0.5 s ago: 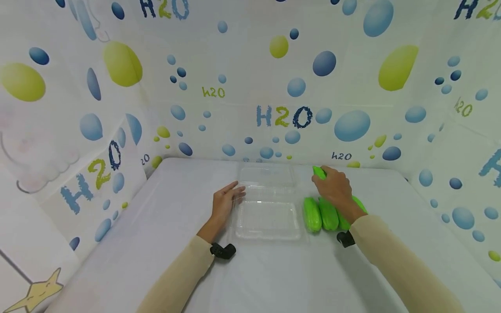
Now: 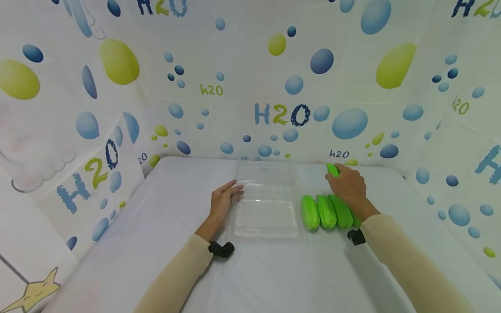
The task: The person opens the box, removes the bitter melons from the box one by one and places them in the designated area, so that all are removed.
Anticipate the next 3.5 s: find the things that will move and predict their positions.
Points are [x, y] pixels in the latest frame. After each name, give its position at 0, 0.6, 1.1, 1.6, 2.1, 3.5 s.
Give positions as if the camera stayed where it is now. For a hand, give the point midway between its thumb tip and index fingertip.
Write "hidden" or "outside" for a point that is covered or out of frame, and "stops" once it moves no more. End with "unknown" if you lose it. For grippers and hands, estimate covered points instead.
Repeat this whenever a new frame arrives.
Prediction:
green bitter melon: [341, 178] [357, 181] [362, 184] [370, 190] [374, 193] [370, 205]
right hand: [328, 170] [344, 171] [347, 174] [355, 179] [363, 182] [360, 192]

